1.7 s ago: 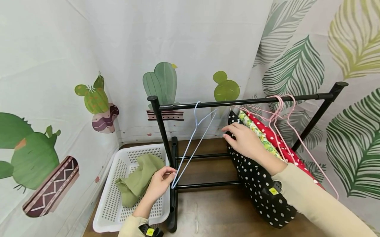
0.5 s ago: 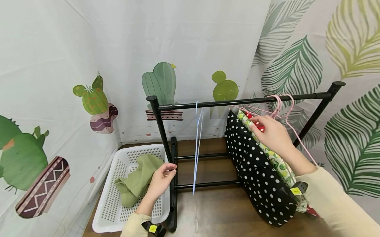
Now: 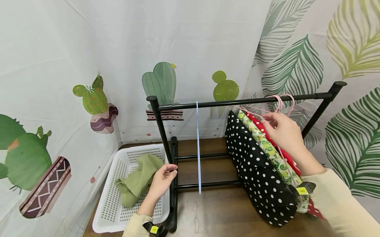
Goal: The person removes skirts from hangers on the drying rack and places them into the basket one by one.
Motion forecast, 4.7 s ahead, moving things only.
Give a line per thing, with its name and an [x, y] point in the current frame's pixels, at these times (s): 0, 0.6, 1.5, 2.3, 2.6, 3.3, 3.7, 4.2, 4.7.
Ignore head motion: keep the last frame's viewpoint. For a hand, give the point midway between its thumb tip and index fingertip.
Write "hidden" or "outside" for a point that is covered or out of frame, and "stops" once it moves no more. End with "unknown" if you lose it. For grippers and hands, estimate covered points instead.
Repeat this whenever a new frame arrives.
pink wire hanger: [270, 120] [269, 122] [269, 121] [268, 121] [267, 121] [265, 121] [262, 121] stops
left hand: [178, 169] [178, 171] [180, 173] [185, 175] [186, 176] stops

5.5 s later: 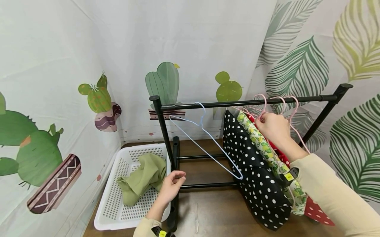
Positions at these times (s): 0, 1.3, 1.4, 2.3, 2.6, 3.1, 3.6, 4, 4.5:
black polka-dot skirt: [254, 172] [250, 172] [250, 172] [244, 171] [243, 171] [241, 172] [239, 172] stops
pink wire hanger: [258, 120] [250, 118] [249, 118] [243, 118] [240, 118] [237, 120] [235, 121] stops
left hand: [187, 176] [195, 167] [196, 166] [201, 166] [204, 167] [207, 167] [213, 169] [216, 171] [216, 172]
right hand: [264, 123] [256, 121] [255, 121] [246, 121] [242, 120] [242, 122] [238, 122] stops

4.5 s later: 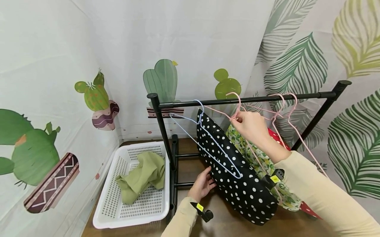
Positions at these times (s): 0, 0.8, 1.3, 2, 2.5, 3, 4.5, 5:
black polka-dot skirt: [236, 171] [234, 171] [230, 171] [224, 170] [220, 171] [218, 172] [216, 172] [215, 171]
left hand: [215, 169] [209, 167] [203, 169] [196, 169] [192, 170] [189, 168] [182, 174] [176, 177]

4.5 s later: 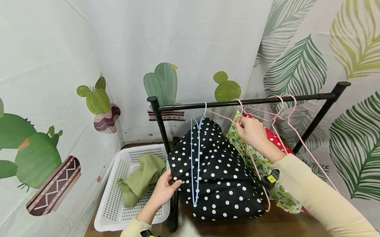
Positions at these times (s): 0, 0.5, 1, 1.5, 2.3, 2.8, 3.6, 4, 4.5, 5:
light blue wire hanger: [198, 135] [198, 135] [193, 134] [192, 134] stops
left hand: [183, 176] [177, 179] [171, 180] [166, 179] [161, 177] [163, 176] [162, 172] [168, 171] [172, 168] [172, 173]

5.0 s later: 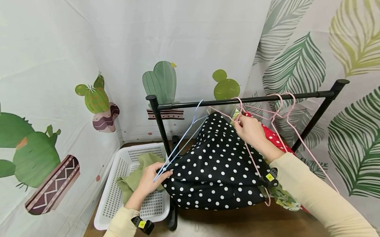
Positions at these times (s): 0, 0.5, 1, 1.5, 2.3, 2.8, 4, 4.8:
black polka-dot skirt: [215, 167] [214, 166] [210, 166] [205, 164] [196, 166] [191, 167] [156, 177] [132, 172]
light blue wire hanger: [188, 131] [186, 130] [182, 127] [179, 126] [176, 126] [176, 126] [191, 134] [191, 134]
left hand: [172, 172] [168, 171] [160, 167] [153, 164] [144, 161] [135, 161] [106, 152] [78, 142]
right hand: [239, 124] [239, 124] [237, 123] [237, 122] [237, 123] [237, 122] [234, 121] [230, 123]

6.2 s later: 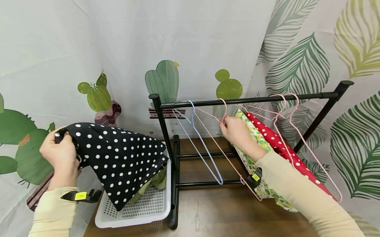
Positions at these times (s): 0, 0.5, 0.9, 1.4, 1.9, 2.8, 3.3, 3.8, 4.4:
black polka-dot skirt: [118, 158] [133, 159] [139, 163] [145, 168] [150, 171] [153, 172] [154, 172] [153, 171] [151, 176]
pink wire hanger: [221, 122] [219, 123] [217, 123] [214, 123] [211, 123] [206, 123] stops
left hand: [68, 131] [94, 136] [110, 140] [127, 146] [145, 154] [156, 164] [157, 167] stops
right hand: [223, 122] [222, 123] [220, 123] [216, 123] [213, 122] [207, 123] [205, 124] [205, 124] [210, 123]

